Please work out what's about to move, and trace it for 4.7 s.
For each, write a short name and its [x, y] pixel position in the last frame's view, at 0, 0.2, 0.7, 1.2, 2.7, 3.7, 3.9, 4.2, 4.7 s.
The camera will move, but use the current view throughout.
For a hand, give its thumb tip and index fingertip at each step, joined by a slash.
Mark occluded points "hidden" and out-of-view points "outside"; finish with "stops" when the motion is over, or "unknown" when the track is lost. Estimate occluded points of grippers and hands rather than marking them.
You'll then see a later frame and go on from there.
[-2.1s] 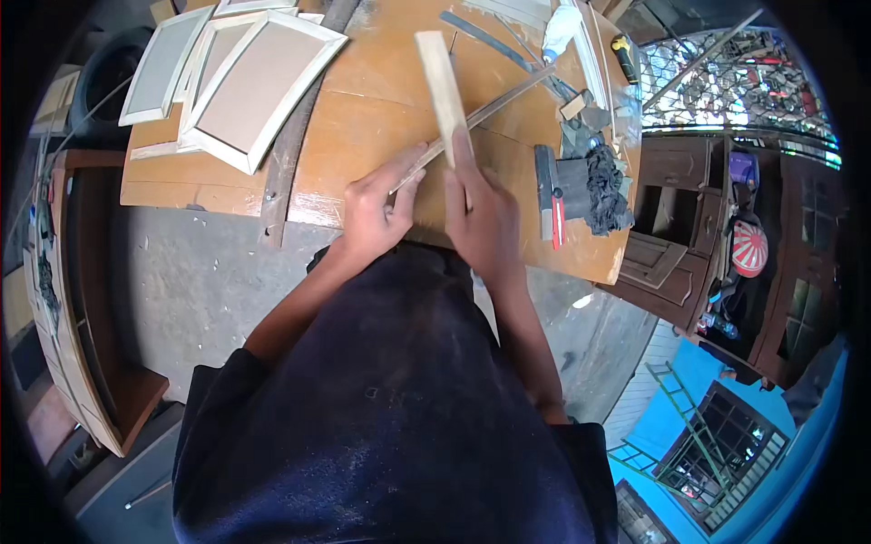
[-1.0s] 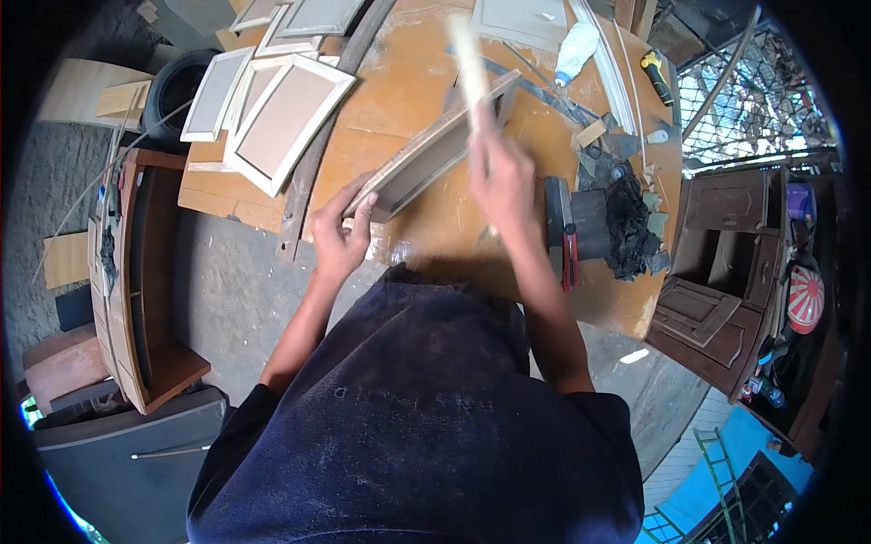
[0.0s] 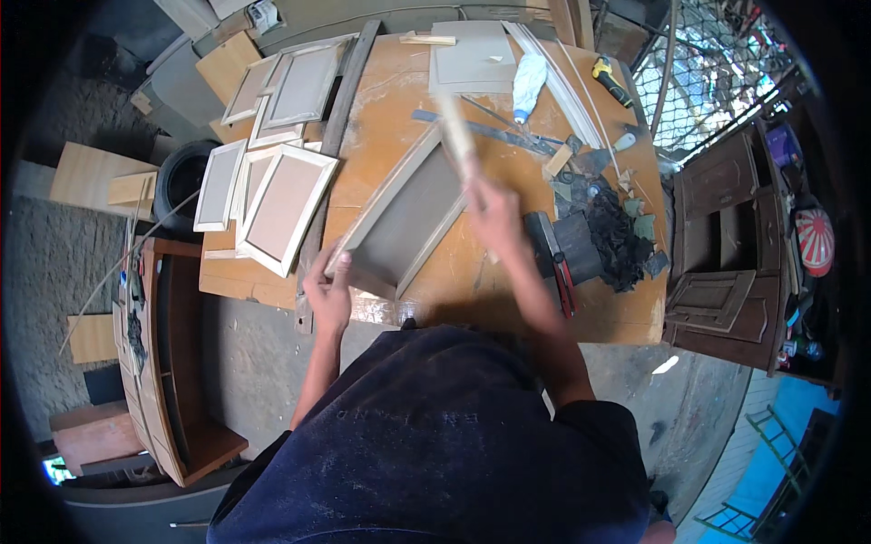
wooden frame with grey panel: [406, 211] [404, 224] [462, 205] [481, 211] [466, 193] [493, 144] [499, 138] [497, 139] [489, 136]
flat wooden sanding stick: [467, 163] [550, 161] [628, 222] [655, 255] hidden [595, 252] [598, 252] [595, 252] [618, 249]
left hand: [346, 254]/[341, 240] [317, 233]/[318, 228] [295, 183]/[301, 171] [315, 172]/[327, 164] [301, 140]/[320, 100] [387, 151]/[376, 94] [408, 176]/[408, 100] [448, 224]/[420, 102] [373, 179]/[361, 125]
right hand: [464, 186]/[467, 164] [541, 166]/[549, 151] [626, 237]/[613, 221] [656, 278]/[638, 251] [559, 226]/[542, 219] [603, 230]/[593, 221] [607, 231]/[598, 223] [605, 231]/[594, 220] [610, 238]/[607, 223]

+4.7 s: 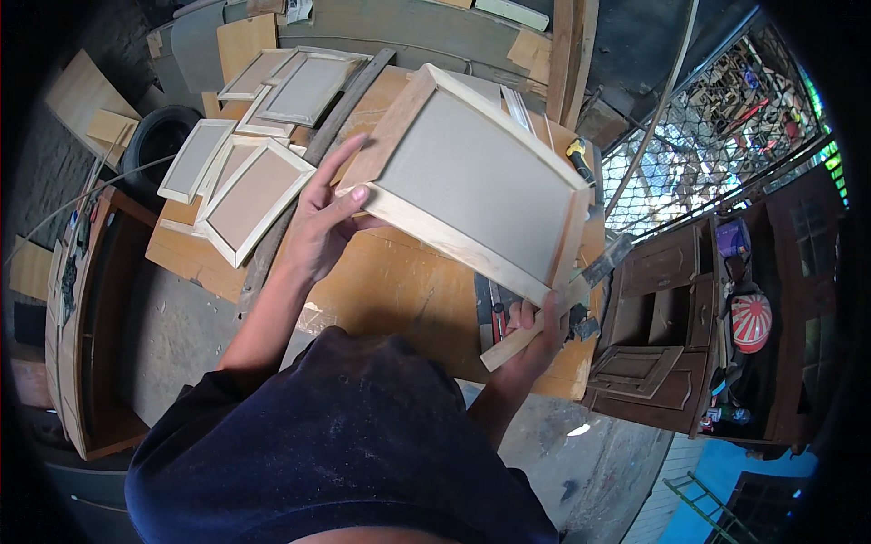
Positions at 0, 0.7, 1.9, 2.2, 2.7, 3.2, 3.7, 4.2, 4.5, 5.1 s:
wooden frame with grey panel: [474, 184] [388, 267] [384, 277] [388, 273] [388, 273] [388, 272] [387, 272] [391, 272] [390, 278] [409, 292]
flat wooden sanding stick: [561, 305] [466, 300] [398, 355] [404, 355] [405, 357] [361, 346] [393, 355] [367, 349] [395, 342] [401, 324]
left hand: [368, 192]/[366, 141] [315, 281]/[315, 265] [334, 278]/[338, 250] [336, 273]/[339, 244] [336, 273]/[340, 244] [337, 273]/[335, 239] [332, 271]/[329, 241] [336, 271]/[334, 244] [337, 272]/[338, 247] [372, 246]/[383, 226]
right hand: [556, 294]/[554, 282] [443, 317]/[446, 310] [385, 370]/[409, 353] [386, 368]/[409, 353] [389, 370]/[412, 356] [351, 366]/[369, 350] [369, 369]/[387, 354] [360, 371]/[375, 351] [384, 367]/[399, 346] [393, 348]/[409, 323]

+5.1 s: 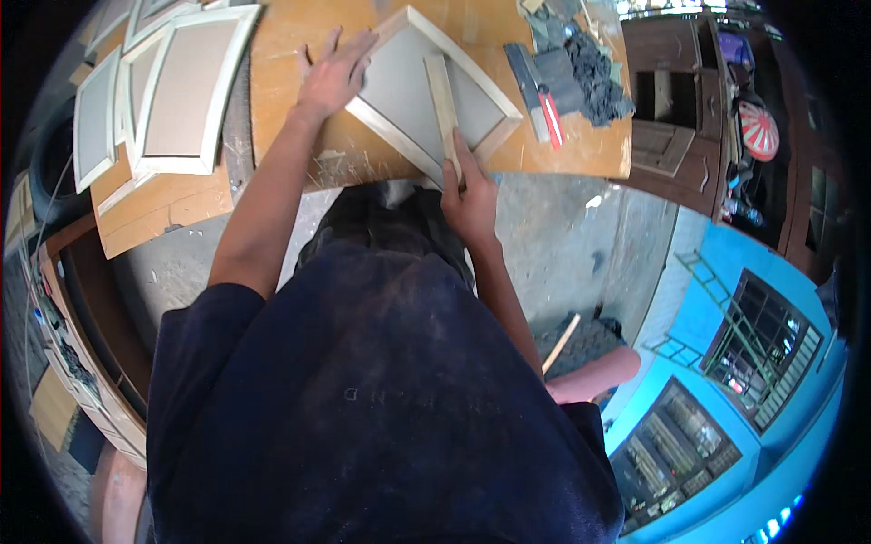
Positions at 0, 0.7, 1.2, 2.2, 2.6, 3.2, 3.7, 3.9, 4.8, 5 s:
wooden frame with grey panel: [429, 95] [434, 112] [431, 109] [431, 109] [432, 110] [440, 110] hidden hidden [437, 109] [440, 110]
flat wooden sanding stick: [449, 133] [370, 86] [427, 52] [426, 47] [429, 41] [420, 68] [393, 100] [423, 62] [391, 96] [433, 52]
left hand: [365, 60]/[369, 34] [339, 82]/[324, 56] [346, 87]/[318, 63] unknown
right hand: [448, 164]/[459, 130] [381, 110]/[377, 81] [416, 87]/[413, 55] [425, 74]/[433, 48] [417, 25]/[422, 3] [414, 62]/[408, 35] [389, 79]/[379, 56] [412, 44]/[405, 15] [380, 89]/[361, 63] [417, 55]/[403, 27]

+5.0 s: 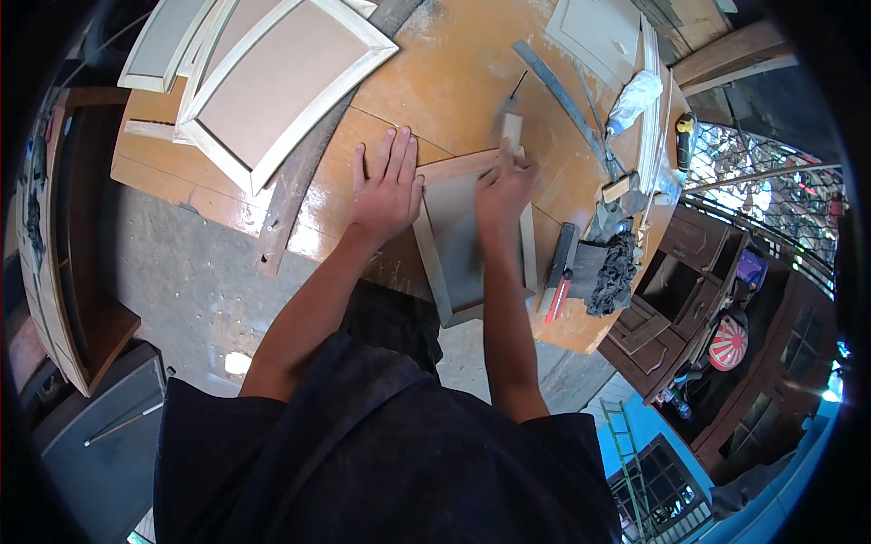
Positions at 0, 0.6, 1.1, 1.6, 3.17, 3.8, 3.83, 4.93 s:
wooden frame with grey panel: [475, 234] [470, 231] [471, 228] [476, 230] [470, 218] [476, 206] [483, 201] [598, 218]
flat wooden sanding stick: [504, 190] [476, 200] [513, 192] [451, 222] [559, 229] [576, 244] stops
left hand: [418, 181]/[410, 142] [412, 179]/[406, 140] [413, 179]/[406, 140] [415, 175]/[408, 135] [388, 168]/[379, 130] [424, 229]/[418, 221] [428, 231]/[423, 219] [523, 220]/[528, 164]
right hand: [488, 180]/[494, 146] [469, 182]/[473, 152] [503, 174]/[513, 148] [453, 182]/[459, 159] [553, 202]/[559, 185] [537, 199]/[541, 203] [545, 205]/[549, 206] [637, 299]/[639, 294]

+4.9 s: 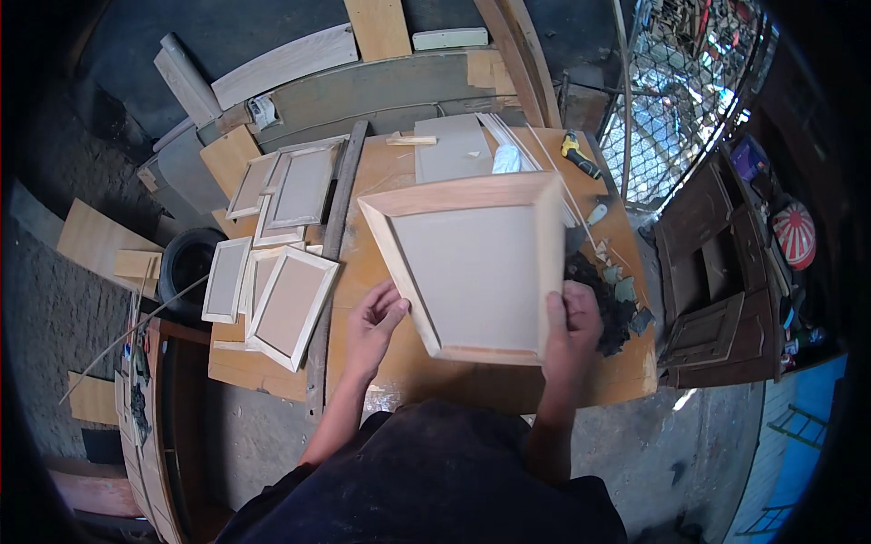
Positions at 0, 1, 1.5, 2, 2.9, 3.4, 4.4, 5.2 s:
wooden frame with grey panel: [470, 272] [430, 315] [428, 310] [428, 317] [455, 329] [461, 319] [463, 321] [470, 320]
flat wooden sanding stick: [521, 307] [521, 307] [525, 307] [453, 305] [470, 311] [513, 253] [515, 241] [509, 264]
left hand: [407, 307]/[398, 277] [392, 330]/[385, 318] [393, 322]/[385, 313] [402, 325]/[398, 318] [456, 342]/[454, 300] [453, 349]/[454, 284] [449, 351]/[453, 289] [459, 350]/[467, 287]
right hand: [550, 295]/[554, 290] [506, 289]/[506, 281] [514, 312]/[525, 297] [456, 321]/[458, 293] [461, 289]/[463, 299] [501, 244]/[501, 257] [501, 232]/[503, 245] [510, 234]/[508, 248]

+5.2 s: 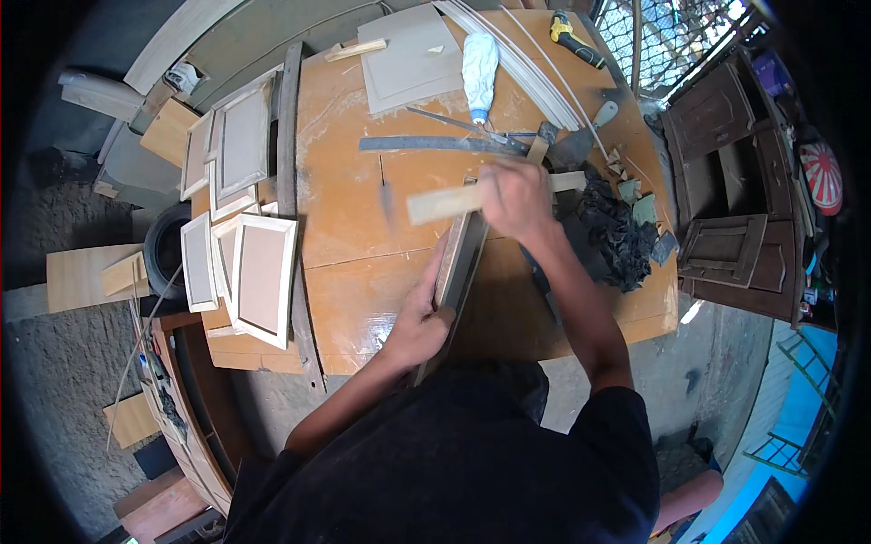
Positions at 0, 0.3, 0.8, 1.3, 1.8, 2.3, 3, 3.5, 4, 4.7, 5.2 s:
wooden frame with grey panel: [456, 269] [456, 269] [456, 269] [458, 266] [458, 271] [453, 271] [449, 276] [410, 273] [418, 265] [396, 301] [421, 292]
flat wooden sanding stick: [497, 194] [497, 187] [551, 139] [530, 182] [485, 204] [481, 202] [474, 215] [562, 217] [574, 312] [479, 375] [477, 378]
right hand: [494, 155]/[494, 171] [485, 165]/[488, 176] [542, 127]/[537, 137] [541, 159]/[524, 181] [496, 178]/[498, 184] [494, 175]/[495, 185] [486, 186]/[490, 195] [571, 216]/[562, 227] [582, 309]/[569, 323] [482, 373]/[478, 381] [454, 380]/[471, 367]

